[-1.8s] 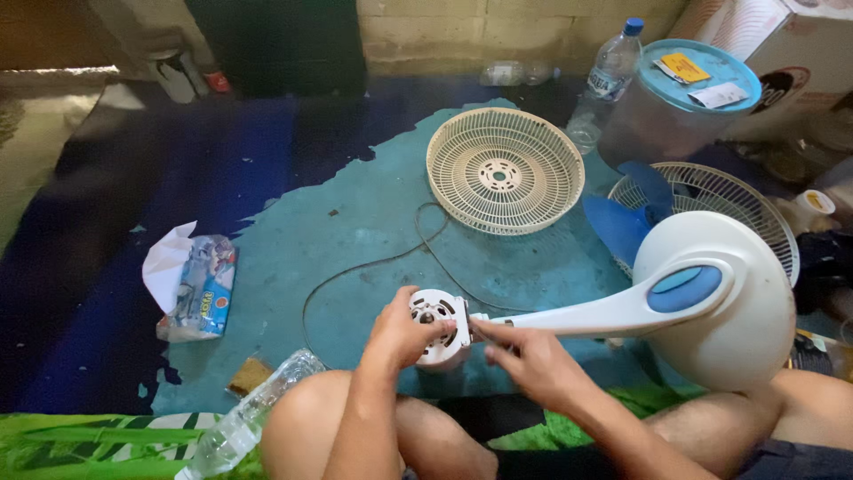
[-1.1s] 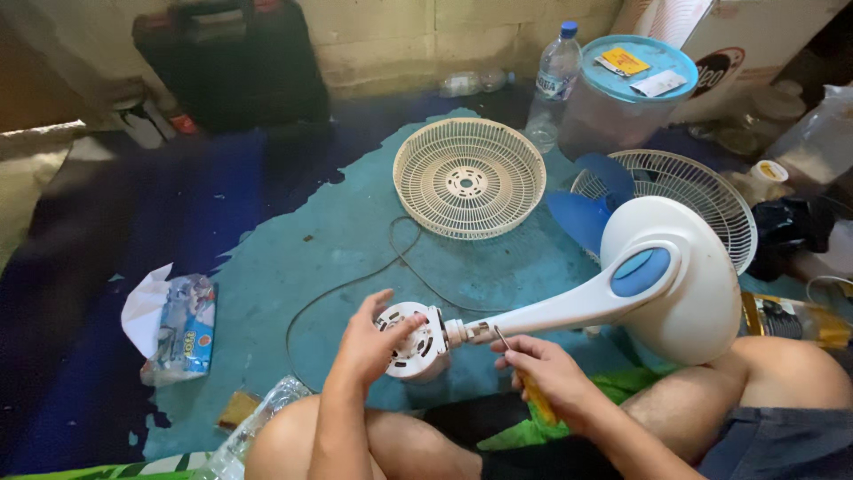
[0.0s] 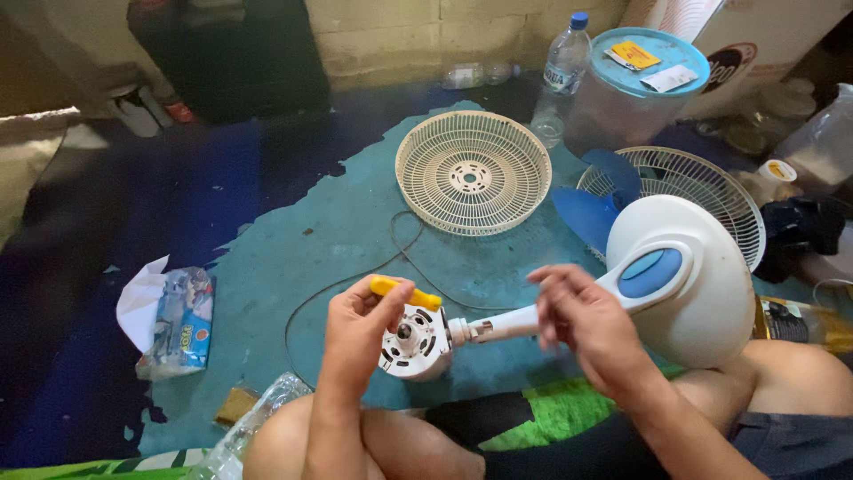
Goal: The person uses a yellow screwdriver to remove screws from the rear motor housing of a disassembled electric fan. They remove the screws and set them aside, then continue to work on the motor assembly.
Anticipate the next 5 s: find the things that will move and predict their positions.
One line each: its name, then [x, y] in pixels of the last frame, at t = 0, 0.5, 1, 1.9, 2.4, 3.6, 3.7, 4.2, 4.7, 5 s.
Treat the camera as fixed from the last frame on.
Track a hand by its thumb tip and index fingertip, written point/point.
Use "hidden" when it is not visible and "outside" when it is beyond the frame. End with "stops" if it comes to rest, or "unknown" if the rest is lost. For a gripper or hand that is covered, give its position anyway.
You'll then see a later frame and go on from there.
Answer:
white fan body with motor and base: [606, 293] [606, 293] [606, 293] [606, 293] [606, 293] [563, 312] [560, 313] [557, 313] [557, 316] [545, 312]
yellow-handled screwdriver: [405, 293] [417, 302] [422, 301] [442, 304] [448, 332] [381, 304] stops
metal screwdriver shaft: [562, 285] [472, 333] [479, 328] [521, 283] [473, 307] [391, 277] [391, 279] [398, 286] [393, 282] [390, 282]
left hand: [406, 288]/[412, 287] [414, 289]/[419, 306] [416, 289]/[426, 301] [431, 304]/[435, 302] [456, 345]/[458, 330] [398, 303]/[392, 298] [398, 305]/[391, 299] [405, 312]/[400, 307] [401, 306]/[391, 318] [399, 303]/[390, 314]
right hand: [552, 285]/[532, 283] [487, 360]/[471, 342] [501, 330]/[489, 326] [532, 284]/[528, 277] [457, 320]/[462, 322] [548, 355]/[532, 331] [547, 357]/[530, 331] [527, 362]/[524, 353] [455, 348]/[453, 337] [415, 343]/[412, 334]

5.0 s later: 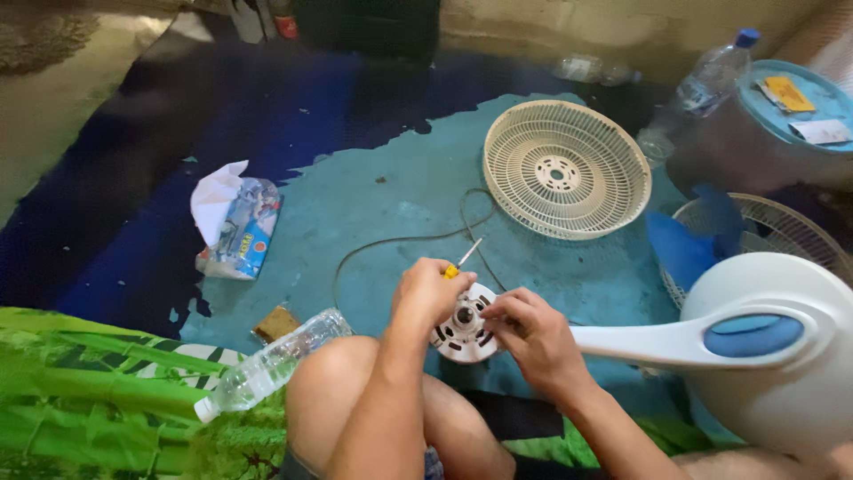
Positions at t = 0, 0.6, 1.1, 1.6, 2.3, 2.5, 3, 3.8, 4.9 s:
white fan body with motor and base: [656, 343] [658, 341] [657, 340] [670, 329] [662, 334] [658, 335] [655, 336] [657, 334] [677, 334]
yellow-handled screwdriver: [452, 271] [452, 270] [443, 271] [436, 264] [445, 281] [446, 285] [448, 283] [449, 283] [433, 289]
metal screwdriver shaft: [469, 252] [469, 252] [458, 251] [450, 239] [463, 261] [463, 265] [463, 265] [464, 265] [444, 270]
left hand: [472, 276]/[457, 284] [472, 275]/[456, 284] [469, 293]/[449, 289] [472, 284]/[449, 277] [475, 308]/[451, 300] [470, 309]/[451, 302] [464, 306]/[450, 298] [466, 307]/[449, 297] [458, 306]/[431, 309]
right hand: [485, 322]/[485, 312] [491, 319]/[490, 313] [545, 318]/[554, 307] [555, 301]/[560, 296] [554, 304]/[559, 299] [554, 304]/[558, 301] [552, 306]/[557, 300] [496, 318]/[489, 315] [565, 308]/[573, 303]

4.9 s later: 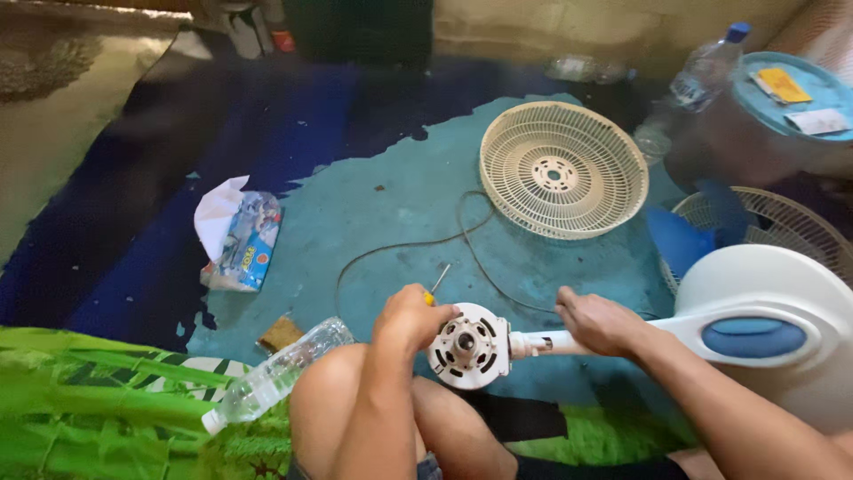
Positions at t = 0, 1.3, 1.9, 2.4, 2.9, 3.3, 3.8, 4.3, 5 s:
white fan body with motor and base: [669, 333] [641, 454] [621, 474] [629, 479] [610, 475] [624, 479] outside outside outside
yellow-handled screwdriver: [429, 297] [584, 321] [557, 341] [561, 365] [546, 366] [557, 364] [553, 398] [569, 399] [559, 412]
metal screwdriver shaft: [440, 277] [602, 289] [568, 310] [574, 341] [556, 335] [576, 330] [564, 355] [583, 355] [572, 367]
left hand: [455, 313]/[428, 316] [625, 318]/[613, 336] [594, 328]/[586, 351] [608, 377]/[580, 366] [590, 376]/[567, 363] [585, 363]/[567, 345] [591, 402]/[569, 376] [607, 409]/[591, 379] [598, 418]/[584, 392]
right hand: [560, 311]/[568, 306] outside [691, 401]/[672, 400] [678, 457]/[662, 431] [653, 419]/[636, 400] [628, 416]/[619, 409] [657, 425]/[644, 408] [673, 420]/[653, 406] [654, 421]/[632, 404]

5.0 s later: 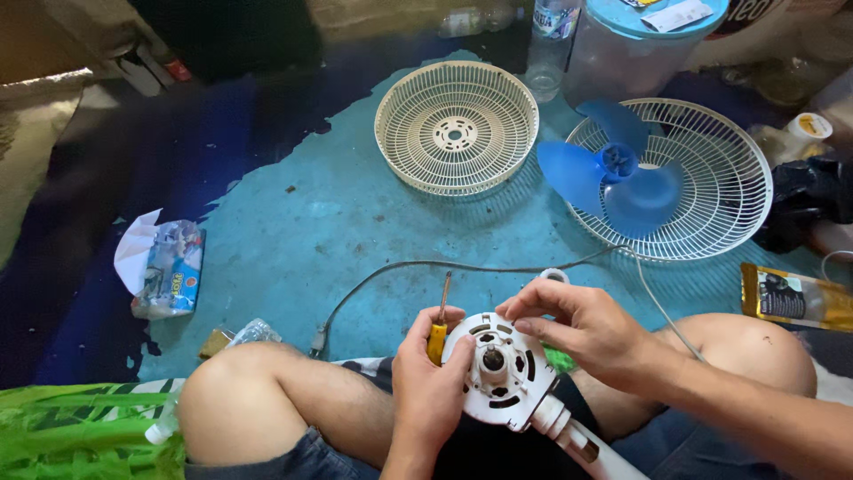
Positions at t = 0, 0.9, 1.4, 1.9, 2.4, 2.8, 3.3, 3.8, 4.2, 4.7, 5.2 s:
metal screwdriver shaft: [444, 297] [430, 302] [426, 295] stops
right hand: [520, 325]/[506, 315] [518, 327]/[503, 318] [520, 325]/[507, 316] [517, 326]/[504, 316] [520, 328]/[507, 319] [519, 336]/[505, 319] [509, 348]/[502, 332] [515, 350]/[500, 334] [511, 346]/[500, 337] [525, 352]/[507, 353] [533, 361]/[514, 348]

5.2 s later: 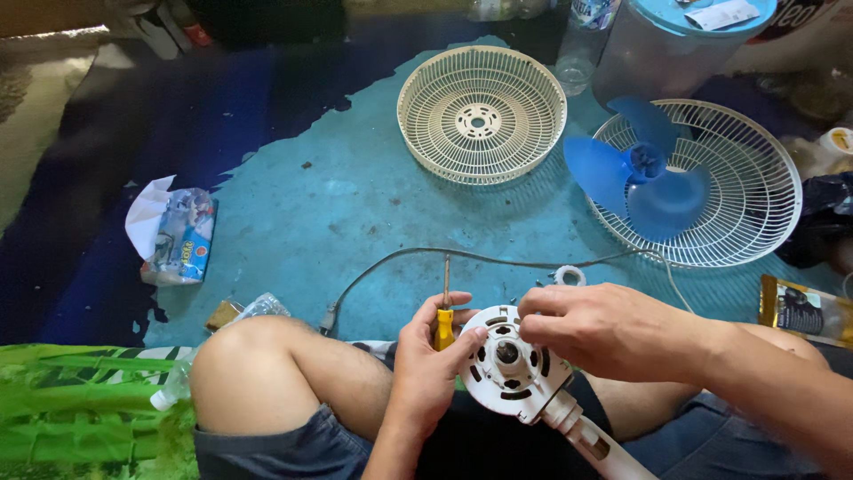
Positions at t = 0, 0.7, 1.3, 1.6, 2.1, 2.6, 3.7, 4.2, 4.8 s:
yellow-handled screwdriver: [444, 325] [445, 324] [443, 351] [447, 378] [448, 373] [449, 364] [449, 364] [449, 363] [454, 354]
metal screwdriver shaft: [446, 280] [448, 280] [432, 317] [430, 338] [439, 331] [445, 322] [445, 321] [446, 319] [459, 312]
left hand: [482, 329]/[471, 298] [482, 331]/[471, 300] [466, 324]/[460, 327] [483, 358]/[462, 355] [489, 373]/[463, 345] [495, 371]/[468, 335] [492, 373]/[470, 336] [494, 372]/[469, 334] [495, 373]/[467, 308]
right hand: [553, 356]/[535, 341] [539, 344]/[527, 334] [539, 325]/[534, 310] [538, 324]/[533, 311] [535, 326]/[526, 312] [528, 337]/[521, 327] [531, 341]/[517, 331] [533, 342]/[518, 330] [519, 325]/[513, 305]

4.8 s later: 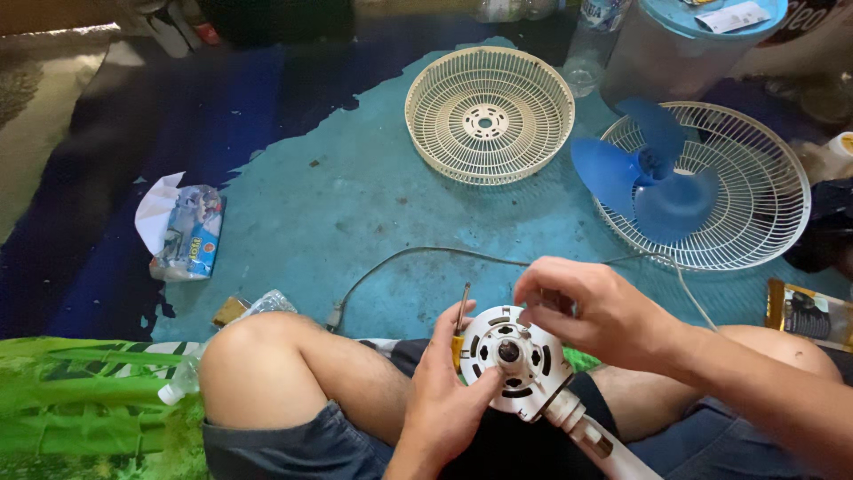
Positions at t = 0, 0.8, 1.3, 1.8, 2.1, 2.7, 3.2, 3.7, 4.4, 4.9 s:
yellow-handled screwdriver: [457, 349] [468, 347] [476, 325] [534, 210] [525, 235] [524, 257] [523, 262] [509, 287] stops
metal screwdriver shaft: [462, 308] [491, 301] [509, 296] [526, 275] [518, 297] [515, 315] [515, 319] [512, 329] hidden hidden
left hand: [498, 368]/[471, 304] [495, 373]/[463, 283] [496, 370]/[439, 274] [486, 376]/[495, 322] [487, 375]/[502, 330] [487, 376]/[506, 331] [488, 379]/[506, 331] [503, 334]/[481, 279] [519, 302]/[512, 266] [527, 301]/[493, 282]
right hand: [522, 321]/[517, 302] [516, 334]/[489, 316] [530, 292]/[519, 288] [527, 288]/[524, 282] [524, 313]/[514, 304] [521, 325]/[510, 316] [518, 326]/[508, 319] [517, 337]/[510, 319] [515, 330]/[509, 318] [514, 340]/[515, 325]

